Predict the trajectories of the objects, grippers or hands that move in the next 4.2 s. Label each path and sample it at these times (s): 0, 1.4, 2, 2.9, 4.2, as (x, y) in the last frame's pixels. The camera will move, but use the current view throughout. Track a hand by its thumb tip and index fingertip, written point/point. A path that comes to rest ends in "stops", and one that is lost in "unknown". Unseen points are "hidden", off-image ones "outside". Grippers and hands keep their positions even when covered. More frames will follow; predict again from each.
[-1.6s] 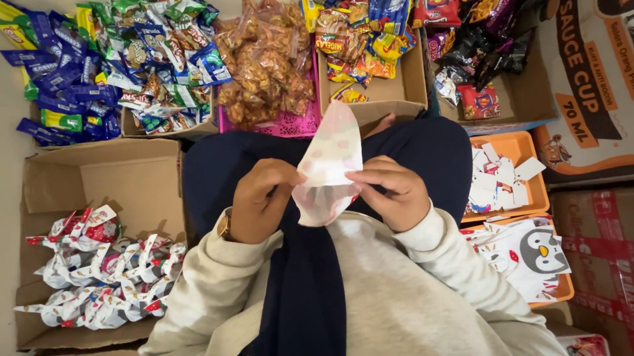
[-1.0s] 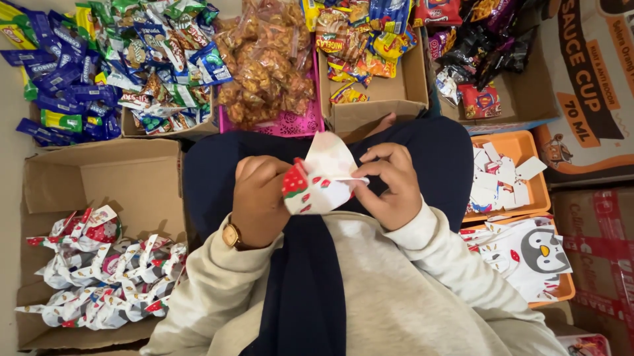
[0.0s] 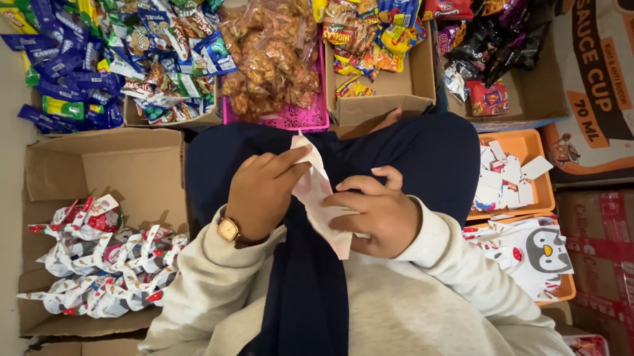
white strawberry-print gift bag: (321, 198) (257, 162) (258, 163) (294, 222) (293, 230)
clear packet of brown snacks: (266, 100) (288, 105) (298, 115) (299, 211) (280, 221)
left hand: (296, 170)/(310, 168) (234, 162)/(245, 143) (232, 157)/(250, 140) (263, 207)/(282, 183) (275, 213)/(294, 203)
right hand: (338, 228)/(331, 226) (282, 106)/(278, 100) (307, 110)/(301, 104) (313, 221)/(305, 198) (305, 225)/(291, 222)

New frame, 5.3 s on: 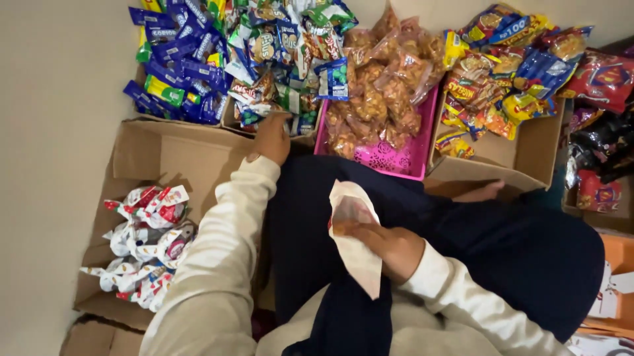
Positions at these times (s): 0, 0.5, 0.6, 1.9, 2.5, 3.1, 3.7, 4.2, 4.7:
white strawberry-print gift bag: (356, 237) (348, 232) (347, 231) (337, 265) (342, 258) (334, 257) (331, 267) (327, 269) (330, 274)
left hand: (285, 130)/(290, 114) (286, 103)/(287, 100) (279, 103)/(277, 96) (324, 235)/(320, 219) (331, 251)/(339, 239) (329, 251)/(335, 237) (326, 260)/(320, 218) (320, 240)/(328, 231) (319, 237)/(341, 236)
right hand: (363, 250)/(345, 230) (361, 244)/(348, 229) (362, 244)/(347, 227) (344, 268)/(338, 268) (344, 266)/(342, 254) (341, 273)/(344, 273) (338, 273)/(343, 272) (333, 276)/(338, 275) (339, 270)/(343, 273)

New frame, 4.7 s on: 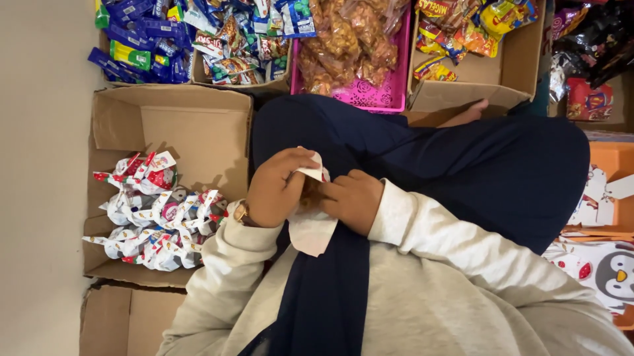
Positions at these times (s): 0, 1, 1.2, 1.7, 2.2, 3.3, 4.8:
white strawberry-print gift bag: (311, 208) (320, 211) (319, 212) (331, 183) (336, 139) (319, 160) (317, 207)
green and white snack packet: hidden (301, 185) (304, 177) (309, 157) (314, 119) (294, 144) (297, 199)
blue snack packet: hidden hidden hidden hidden (200, 56) (204, 70) (304, 186)
left hand: (296, 174)/(317, 169) (311, 189)/(325, 149) (301, 174)/(319, 152) (273, 128)/(267, 96) (212, 65)/(195, 57) (210, 92)/(193, 73) (263, 164)/(269, 167)
right hand: (319, 202)/(325, 206) (319, 193)/(321, 193) (320, 194)/(322, 194) (337, 186)/(328, 170) (346, 149)/(331, 129) (319, 161)/(313, 150) (317, 200)/(313, 194)

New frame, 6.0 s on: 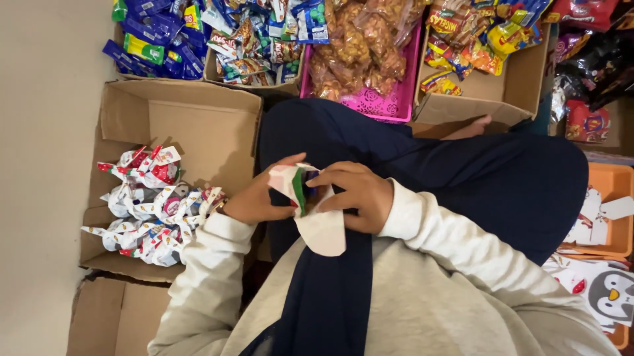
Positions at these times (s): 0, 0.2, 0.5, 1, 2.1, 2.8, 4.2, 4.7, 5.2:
white strawberry-print gift bag: (313, 210) (312, 199) (322, 186) (328, 172) (341, 181) (348, 175) (378, 190) (396, 201) (394, 185)
left hand: (299, 214)/(301, 156) (304, 201)/(306, 182) (304, 178)/(308, 175) (302, 161)/(322, 164) (310, 156)/(323, 151) (321, 154)/(339, 145) (341, 168)/(362, 147) (373, 176)/(395, 160) (378, 165)/(390, 149)
right hand: (323, 216)/(318, 210) (349, 199)/(345, 207) (402, 143)/(384, 115) (346, 180)/(349, 154) (368, 157)/(363, 166) (371, 153)/(364, 138) (397, 172)/(423, 122) (546, 153)/(555, 136) (631, 216)/outside

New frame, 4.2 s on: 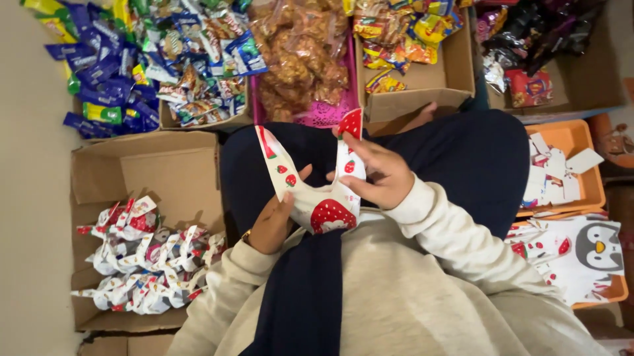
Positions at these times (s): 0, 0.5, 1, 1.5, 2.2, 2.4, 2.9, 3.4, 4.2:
white strawberry-print gift bag: (325, 205) (348, 210) (348, 194) (354, 190) (361, 186) (363, 187) (364, 191) (362, 194) (368, 192)
blue and white birthday tag: hidden hidden hidden hidden (512, 176) (514, 163) (559, 137) (538, 132) (460, 156)
left hand: (288, 192)/(307, 167) (317, 193)/(340, 172) (326, 180)/(338, 162) (334, 172)/(346, 158) (340, 169)/(353, 157) (341, 171)/(357, 159) (341, 173)/(357, 160) (338, 178)/(354, 164) (347, 174)/(367, 189)
right hand: (335, 185)/(342, 136) (455, 138)/(458, 121) (588, 168)/(591, 159) (503, 174)/(504, 162) (533, 172)/(528, 172) (524, 163)/(522, 162) (561, 140)/(568, 135) (577, 118)/(581, 112) (475, 158)/(474, 109)

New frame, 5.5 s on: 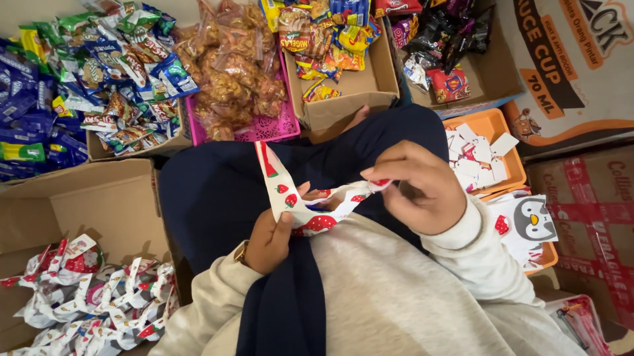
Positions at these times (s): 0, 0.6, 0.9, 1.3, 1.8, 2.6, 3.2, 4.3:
white strawberry-print gift bag: (313, 217) (312, 220) (312, 220) (300, 214) (296, 212) (299, 217) (291, 213) (293, 212)
blue and white birthday tag: hidden (352, 184) (362, 201) (352, 190) (367, 198) (340, 213) (331, 230) (330, 219)
left hand: (287, 214)/(312, 190) (285, 215)/(309, 190) (278, 219)/(305, 188) (255, 211)/(273, 178) (251, 209)/(270, 172) (259, 210)/(280, 176) (256, 204)/(276, 172) (261, 193)/(235, 164)
right hand: (382, 182)/(368, 179) (367, 193)/(363, 196) (370, 180)/(359, 182) (351, 193)/(341, 166) (372, 181)/(364, 148) (336, 190)/(328, 181) (322, 201)/(313, 171) (307, 189)/(302, 168)

